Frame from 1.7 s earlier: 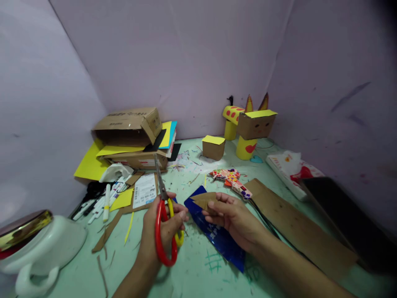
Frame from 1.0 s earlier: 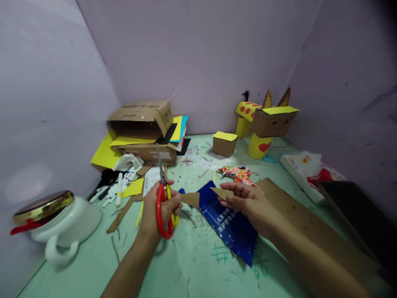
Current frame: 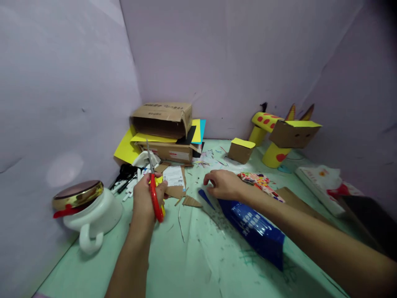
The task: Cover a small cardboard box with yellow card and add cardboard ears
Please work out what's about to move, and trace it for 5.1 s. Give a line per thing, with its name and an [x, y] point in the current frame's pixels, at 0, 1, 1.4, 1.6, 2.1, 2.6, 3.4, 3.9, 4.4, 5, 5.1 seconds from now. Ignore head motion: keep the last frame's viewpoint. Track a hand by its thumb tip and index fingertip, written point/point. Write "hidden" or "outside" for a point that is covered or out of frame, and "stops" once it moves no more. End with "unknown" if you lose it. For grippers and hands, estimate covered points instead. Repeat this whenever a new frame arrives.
red and yellow scissors: [155, 185] [172, 188] [190, 195] [190, 195] [174, 189] [169, 187] [199, 200] [181, 192] [226, 224] [204, 204] [208, 206]
blue printed cardboard packaging: [253, 228] [253, 228] [253, 228] [253, 228] [244, 215] [267, 203] [240, 201] [266, 240] [277, 270] [248, 204] [247, 204]
cardboard ear template: [175, 191] [194, 193] [209, 205] [210, 205] [198, 190] [193, 186] [227, 212] [209, 206] [244, 265] [230, 217] [234, 221]
triangular cardboard ear piece: hidden [225, 184] [223, 181] [217, 185] stops
left hand: [170, 181]/[163, 177] [190, 182]/[179, 177] [208, 193]/[195, 185] [210, 193]/[197, 185] [196, 184]/[180, 178] [190, 181]/[175, 176] [220, 198]/[204, 187] [205, 191]/[189, 177] [244, 241]/[238, 219] [224, 203]/[211, 190] [229, 207]/[216, 193]
right hand: [210, 190]/[205, 187] [220, 192]/[227, 193] [229, 182]/[226, 185] [227, 177]/[224, 173] [237, 225]/[242, 207] [265, 218]/[247, 193] [251, 207]/[238, 183] [266, 230]/[237, 209] [258, 248]/[239, 228] [249, 207]/[234, 210] [248, 206]/[232, 207]

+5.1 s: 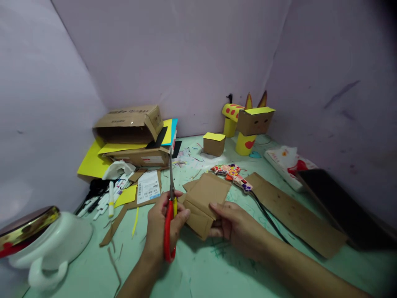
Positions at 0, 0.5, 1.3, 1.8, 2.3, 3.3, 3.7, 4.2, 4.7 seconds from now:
red and yellow scissors: [171, 210] [182, 214] [178, 210] [178, 209] [178, 208] [180, 208] [179, 209] [177, 209] [175, 207]
blue printed cardboard packaging: [205, 201] [211, 200] [218, 191] stops
cardboard ear template: [197, 220] [201, 223] [200, 203] [202, 204] [200, 203] [203, 203] [204, 204] [200, 203] [199, 202]
left hand: [191, 207]/[181, 195] [195, 212]/[188, 198] [201, 206]/[185, 196] [199, 205]/[184, 194] [198, 205]/[184, 195] [202, 207]/[186, 194] [202, 206]/[185, 193] [200, 206]/[181, 193] [199, 204]/[180, 190]
right hand: [206, 203]/[195, 207] [206, 221]/[196, 199] [208, 204]/[205, 200] [208, 206]/[214, 211] [210, 209]/[206, 203] [207, 210]/[205, 202] [207, 209]/[204, 201] [207, 209]/[203, 204] [211, 205]/[208, 212]

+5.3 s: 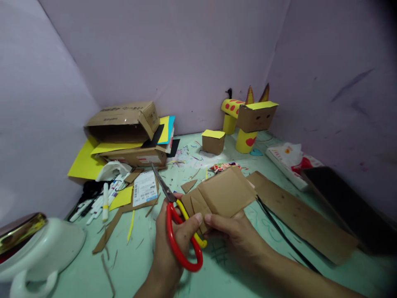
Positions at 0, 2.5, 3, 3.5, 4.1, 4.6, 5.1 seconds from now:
red and yellow scissors: [176, 215] hidden [231, 220] [229, 219] [228, 222] [223, 221] [196, 219]
blue printed cardboard packaging: [223, 195] [285, 177] [282, 180] [279, 180] [276, 182] [265, 182] [276, 171]
cardboard ear template: [200, 208] [253, 178] [250, 180] [248, 182] [246, 185] [239, 186] [246, 173]
right hand: [204, 216]/[199, 197] [247, 199]/[250, 190] [249, 189]/[248, 180] [247, 196]/[243, 187] [248, 193]/[241, 181] [240, 196]/[232, 189] [249, 180]/[242, 174]

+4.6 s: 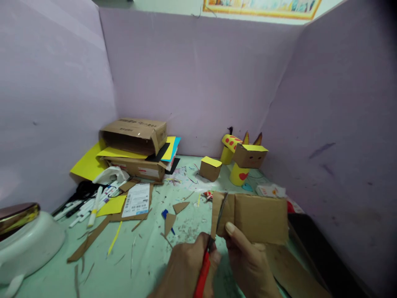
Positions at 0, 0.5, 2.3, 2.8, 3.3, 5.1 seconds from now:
red and yellow scissors: [209, 248] [183, 242] [177, 227] [177, 228] [196, 236] [216, 240]
blue printed cardboard packaging: [251, 217] [262, 208] [212, 207] [238, 198] [251, 204] [238, 210]
cardboard ear template: [228, 215] [236, 205] [208, 233] [233, 212] [246, 210] [227, 215]
left hand: [215, 250]/[216, 253] [185, 243]/[183, 249] [197, 222]/[183, 212] [189, 226]/[186, 213] [189, 240]/[195, 220] [210, 239]/[210, 225]
right hand: [228, 225]/[222, 217] [237, 212]/[233, 205] [210, 234]/[200, 227] [236, 213]/[228, 203] [252, 207]/[249, 198] [220, 223]/[217, 241]

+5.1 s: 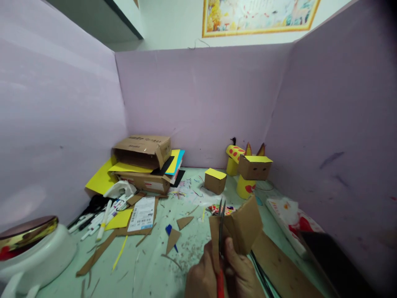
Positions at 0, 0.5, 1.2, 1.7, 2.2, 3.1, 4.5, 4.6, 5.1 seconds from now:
red and yellow scissors: [221, 261] [179, 238] [180, 244] [174, 243] [174, 233] [179, 235] [199, 259] [199, 259] [194, 260]
blue printed cardboard packaging: [241, 227] [218, 226] [210, 226] [201, 217] [203, 218] [227, 204] [221, 203] stops
cardboard ear template: [230, 233] [217, 246] [212, 253] [210, 242] [211, 241] [236, 222] [233, 232] stops
cardboard offcut strip: [215, 236] outside stops
left hand: [214, 258]/[214, 243] [201, 237]/[188, 220] [205, 248]/[191, 227] [200, 240]/[182, 222] [204, 241]/[180, 221] [194, 235]/[189, 231] [197, 236]/[200, 241] [195, 233]/[197, 233] [190, 276]/[203, 257]
right hand: [222, 241]/[219, 262] [215, 248]/[206, 238] [209, 255]/[202, 246] [211, 246]/[207, 248] [215, 245]/[211, 254] [242, 224]/[236, 222] [236, 233]/[233, 234] [237, 234]/[233, 236] [236, 235]/[233, 243]

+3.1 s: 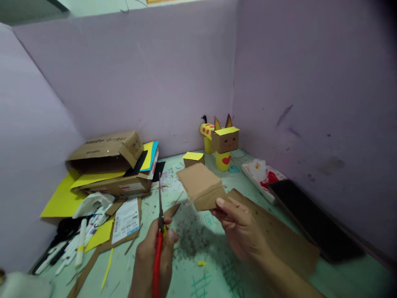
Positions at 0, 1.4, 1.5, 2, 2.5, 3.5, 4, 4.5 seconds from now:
red and yellow scissors: [160, 233] [186, 246] [186, 246] [181, 248] [182, 250] [183, 252] hidden hidden
blue printed cardboard packaging: [201, 185] [197, 185] [198, 186] [197, 188] [198, 192] [195, 195] stops
cardboard ear template: [212, 199] [211, 209] [211, 209] [211, 212] [213, 211] [212, 213] [213, 212] [210, 217]
left hand: [175, 227]/[171, 224] [181, 225]/[185, 228] [178, 222]/[181, 222] [179, 265]/[189, 243] unknown
right hand: [217, 200]/[213, 199] [213, 210]/[211, 212] [214, 210]/[212, 213] [213, 212]/[212, 219] [213, 212]/[211, 215] [211, 216]/[205, 211] [212, 216]/[206, 210] [209, 220]/[204, 219]

